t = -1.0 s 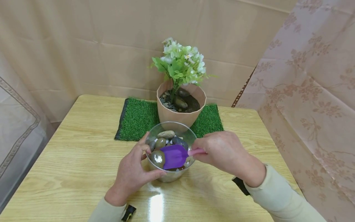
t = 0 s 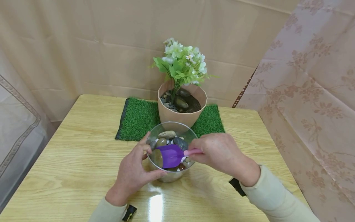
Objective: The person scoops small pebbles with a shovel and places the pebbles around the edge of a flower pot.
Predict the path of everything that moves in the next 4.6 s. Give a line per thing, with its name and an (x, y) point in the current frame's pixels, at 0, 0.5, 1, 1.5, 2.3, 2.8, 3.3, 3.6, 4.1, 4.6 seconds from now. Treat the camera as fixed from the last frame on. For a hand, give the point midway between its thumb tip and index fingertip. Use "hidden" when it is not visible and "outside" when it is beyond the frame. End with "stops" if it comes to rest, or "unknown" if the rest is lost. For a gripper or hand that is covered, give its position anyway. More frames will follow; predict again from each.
purple shovel with pink handle: (175, 155) (174, 156) (174, 155) (174, 153) (174, 145) (174, 143) (174, 142) (176, 141) (181, 135) (188, 124)
smooth olive-brown pebble: (157, 158) (156, 157) (157, 157) (156, 154) (157, 146) (157, 143) (157, 142) (159, 140) (164, 132) (172, 119)
right hand: (188, 154) (188, 154) (187, 154) (188, 152) (187, 148) (187, 146) (188, 146) (190, 145) (197, 140) (203, 131)

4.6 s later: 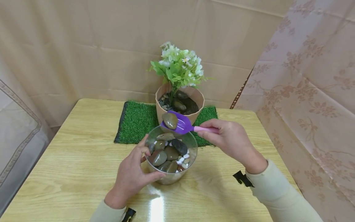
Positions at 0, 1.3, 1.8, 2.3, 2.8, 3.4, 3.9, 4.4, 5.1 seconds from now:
purple shovel with pink handle: (185, 125) (193, 107) (194, 103) (195, 102) (195, 101) (195, 102) stops
smooth olive-brown pebble: (170, 121) (182, 101) (183, 97) (185, 96) (186, 95) (186, 97) (184, 97) (186, 98) (188, 102)
right hand: (200, 132) (203, 115) (201, 111) (201, 108) (201, 107) (201, 108) (201, 109) (204, 111) (204, 110)

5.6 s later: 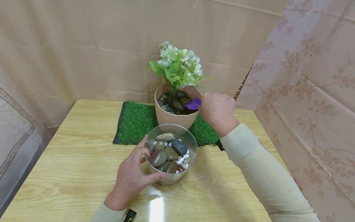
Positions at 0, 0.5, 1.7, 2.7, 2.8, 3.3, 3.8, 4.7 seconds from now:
purple shovel with pink handle: (195, 105) (196, 105) (199, 105) (194, 122) (194, 124) (190, 135) (190, 141) (186, 153)
right hand: (207, 108) (208, 110) (216, 111) (212, 132) (213, 134) (211, 143) (209, 148) (203, 156)

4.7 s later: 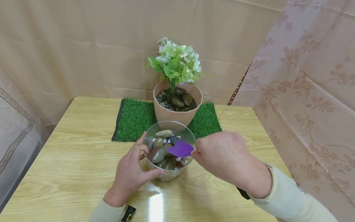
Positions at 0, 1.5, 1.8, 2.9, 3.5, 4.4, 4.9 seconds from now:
purple shovel with pink handle: (185, 150) (182, 156) (183, 150) (183, 150) (183, 149) (178, 146) (178, 146)
dark gray oblong stone: (175, 141) (178, 143) (176, 141) (174, 140) (173, 139) (169, 139) (166, 139)
right hand: (202, 153) (200, 157) (199, 155) (199, 155) (199, 154) (191, 148) (192, 148)

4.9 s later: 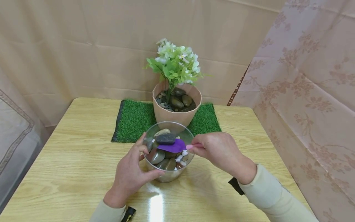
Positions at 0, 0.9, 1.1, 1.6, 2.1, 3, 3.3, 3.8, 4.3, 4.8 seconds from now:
purple shovel with pink handle: (177, 146) (172, 144) (171, 144) (171, 142) (168, 145) (169, 140) (174, 132) (179, 122) (181, 114) (183, 110)
dark gray oblong stone: (165, 139) (160, 138) (159, 139) (160, 136) (158, 139) (160, 132) (167, 122) (173, 111) (176, 104) (180, 101)
right hand: (191, 149) (185, 146) (184, 146) (184, 144) (181, 147) (184, 146) (190, 140) (193, 130) (193, 124) (194, 119)

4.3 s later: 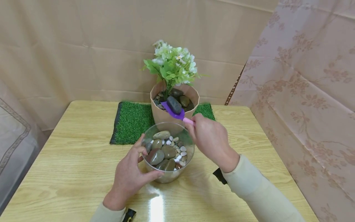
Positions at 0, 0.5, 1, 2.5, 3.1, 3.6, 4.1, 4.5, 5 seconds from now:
purple shovel with pink handle: (179, 115) (180, 110) (184, 107) (188, 104) (188, 102) stops
dark gray oblong stone: (174, 105) (177, 101) (182, 99) (188, 98) (189, 98) (193, 100) hidden hidden hidden
right hand: (191, 124) (192, 119) (194, 116) (197, 114) (196, 114) (196, 114) (197, 113) stops

